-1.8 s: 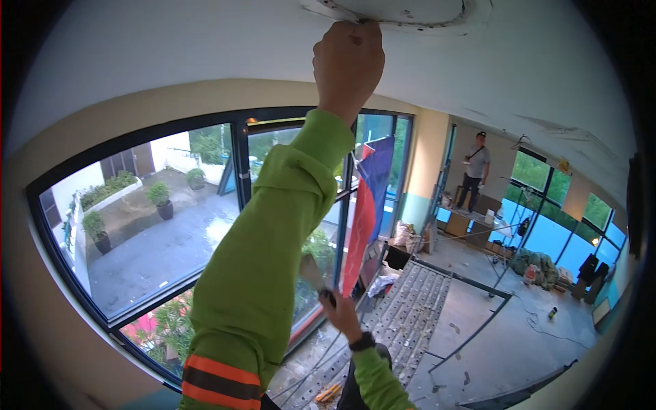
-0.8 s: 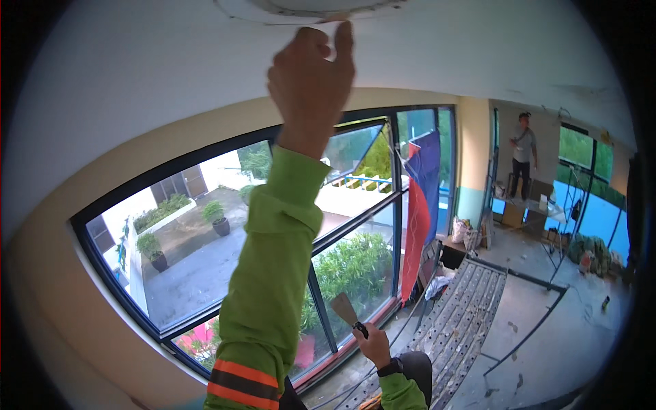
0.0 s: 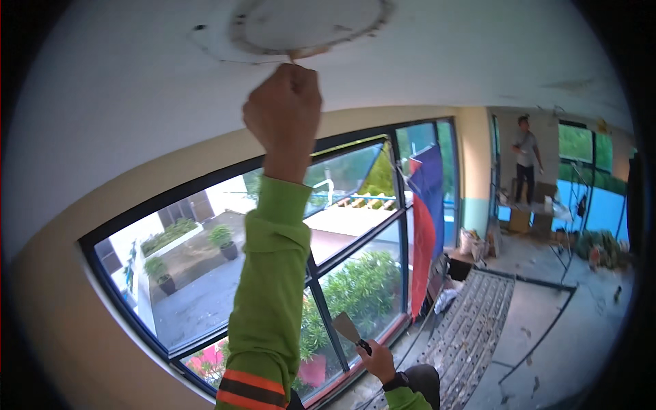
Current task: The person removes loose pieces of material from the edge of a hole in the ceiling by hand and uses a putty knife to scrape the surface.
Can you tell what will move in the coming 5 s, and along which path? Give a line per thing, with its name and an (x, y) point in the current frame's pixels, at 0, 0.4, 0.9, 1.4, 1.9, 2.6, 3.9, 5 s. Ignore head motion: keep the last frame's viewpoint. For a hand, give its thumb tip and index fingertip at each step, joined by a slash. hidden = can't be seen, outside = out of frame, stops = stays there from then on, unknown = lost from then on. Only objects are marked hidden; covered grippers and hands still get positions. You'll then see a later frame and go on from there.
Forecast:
putty knife with black handle: (357, 339) (350, 340) (349, 342) (347, 343) (349, 346) (348, 348) (344, 349) (343, 351)
wide strip of white painted paper: (291, 58) (265, 71) (228, 90) (250, 83) (259, 93) (254, 77) (357, 75) (324, 256)
left hand: (300, 69)/(297, 83) (278, 97)/(274, 111) (251, 157)/(244, 171) (232, 70)/(241, 73) (237, 98)/(246, 98) (262, 64)/(274, 76) (349, 46)/(286, 14) (322, 210)/(328, 192)
right hand: (356, 348)/(362, 346) (352, 350)/(360, 348) (351, 352)/(359, 349) (351, 353)/(359, 350) (352, 355)/(361, 352) (351, 357)/(360, 353) (347, 358)/(356, 355) (346, 360)/(355, 356)

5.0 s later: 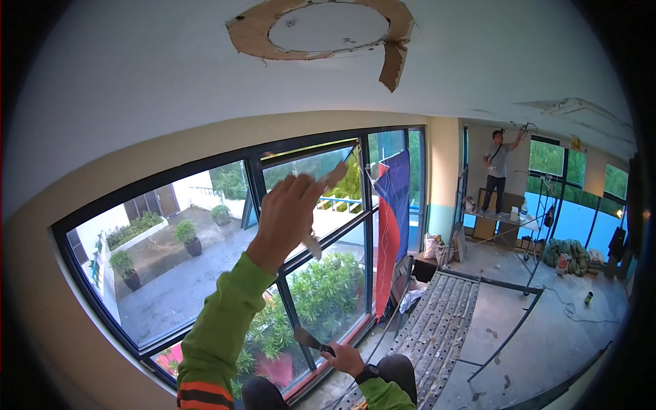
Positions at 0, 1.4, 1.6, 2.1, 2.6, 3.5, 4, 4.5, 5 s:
putty knife with black handle: (318, 344) (314, 348) (317, 348) (317, 348) (315, 348) (367, 299) (428, 41) (396, 33) (414, 52)
narrow strip of painted paper: (354, 52) (360, 48) (363, 54) (333, 93) (378, 336) hidden hidden hidden hidden
left hand: (310, 201)/(319, 185) (394, 55)/(393, 81) (368, 68)/(370, 92) (334, 115)/(327, 137) (360, 81)/(358, 59) (346, 69)/(348, 63) (343, 89)/(348, 86) (346, 88)/(352, 86) (350, 80)/(356, 80)
right hand: (322, 353)/(330, 350) (320, 355)/(326, 351) (321, 355)/(328, 351) (322, 355)/(329, 352) (320, 356)/(327, 353) (371, 310)/(373, 305) (476, 60)/(463, 31) (440, 42)/(428, 20) (457, 70)/(451, 46)

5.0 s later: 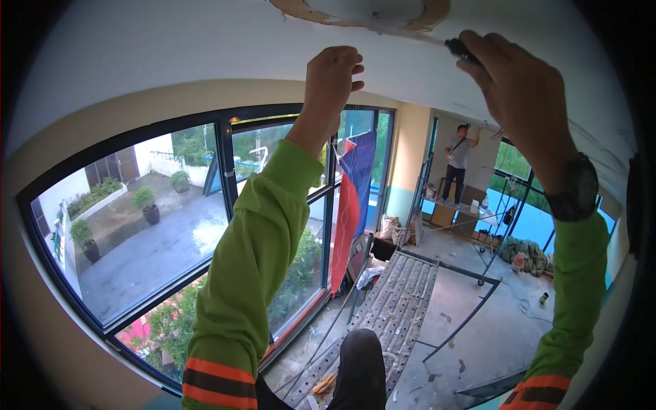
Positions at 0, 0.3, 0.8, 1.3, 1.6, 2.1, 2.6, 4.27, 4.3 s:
putty knife with black handle: (433, 40) (433, 25) (412, 29) (396, 18) (400, 63) (453, 76) (446, 28) (455, 34) (455, 33)
left hand: (356, 51)/(358, 53) (365, 55)/(370, 54) (364, 71)/(370, 70) (341, 47)/(351, 45) (336, 52)/(342, 53) (358, 37)/(365, 36) (328, 55)/(342, 56) (313, 102)/(325, 103) (312, 102)/(324, 104)
right hand: (468, 66)/(468, 44) (468, 48)/(469, 26) (455, 29)/(470, 28) (449, 35)/(473, 43) (430, 70)/(433, 49) (474, 89)/(480, 75) (475, 53)/(491, 48) (484, 60)/(482, 30) (485, 60)/(482, 30)

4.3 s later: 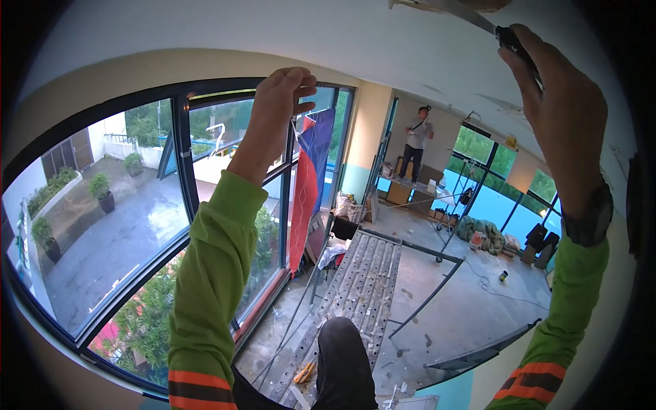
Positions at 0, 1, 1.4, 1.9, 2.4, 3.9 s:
putty knife with black handle: (488, 27) (460, 26) (447, 27) (450, 21) (452, 14) (287, 268)
left hand: (298, 71)/(310, 74) (347, 45)/(354, 54) (337, 18)/(346, 26) (335, 45)/(344, 52) (351, 35)/(356, 42) (386, 12)/(377, 17)
right hand: (514, 60)/(517, 32) (497, 17)/(513, 20) (481, 55)/(503, 62) (487, 22)/(509, 26) (485, 53)/(509, 55) (291, 278)/(294, 275)

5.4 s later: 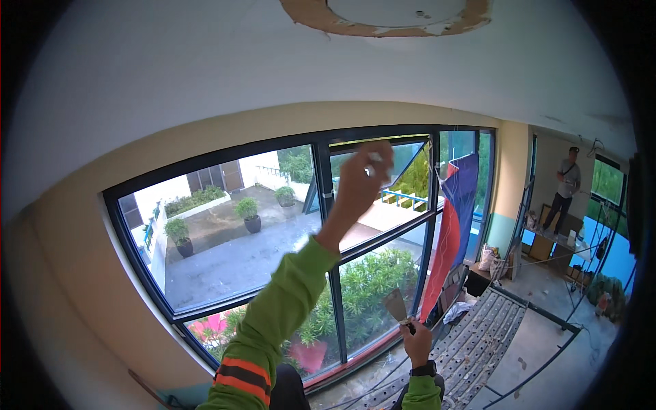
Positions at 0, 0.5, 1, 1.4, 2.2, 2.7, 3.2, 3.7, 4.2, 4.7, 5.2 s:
left hand: (388, 161)/(389, 152) (329, 42)/(345, 43) (332, 47)/(334, 46) (425, 94)/(425, 86) (356, 44)/(350, 41) (350, 48)/(346, 43) (350, 44)/(348, 44) (354, 46)/(352, 44) (353, 44)/(353, 42) (341, 38)/(342, 40) (350, 45)/(349, 44)

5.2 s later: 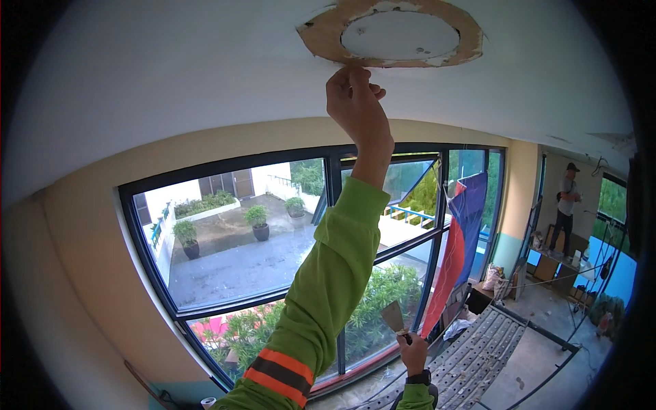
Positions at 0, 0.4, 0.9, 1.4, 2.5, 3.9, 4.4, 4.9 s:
left hand: (360, 71)/(359, 69) (355, 70)/(355, 70) (360, 74)/(358, 70) (361, 70)/(353, 70) (357, 68)/(354, 70) (388, 75)/(388, 73) (388, 71)/(388, 73) (388, 77)/(386, 73)

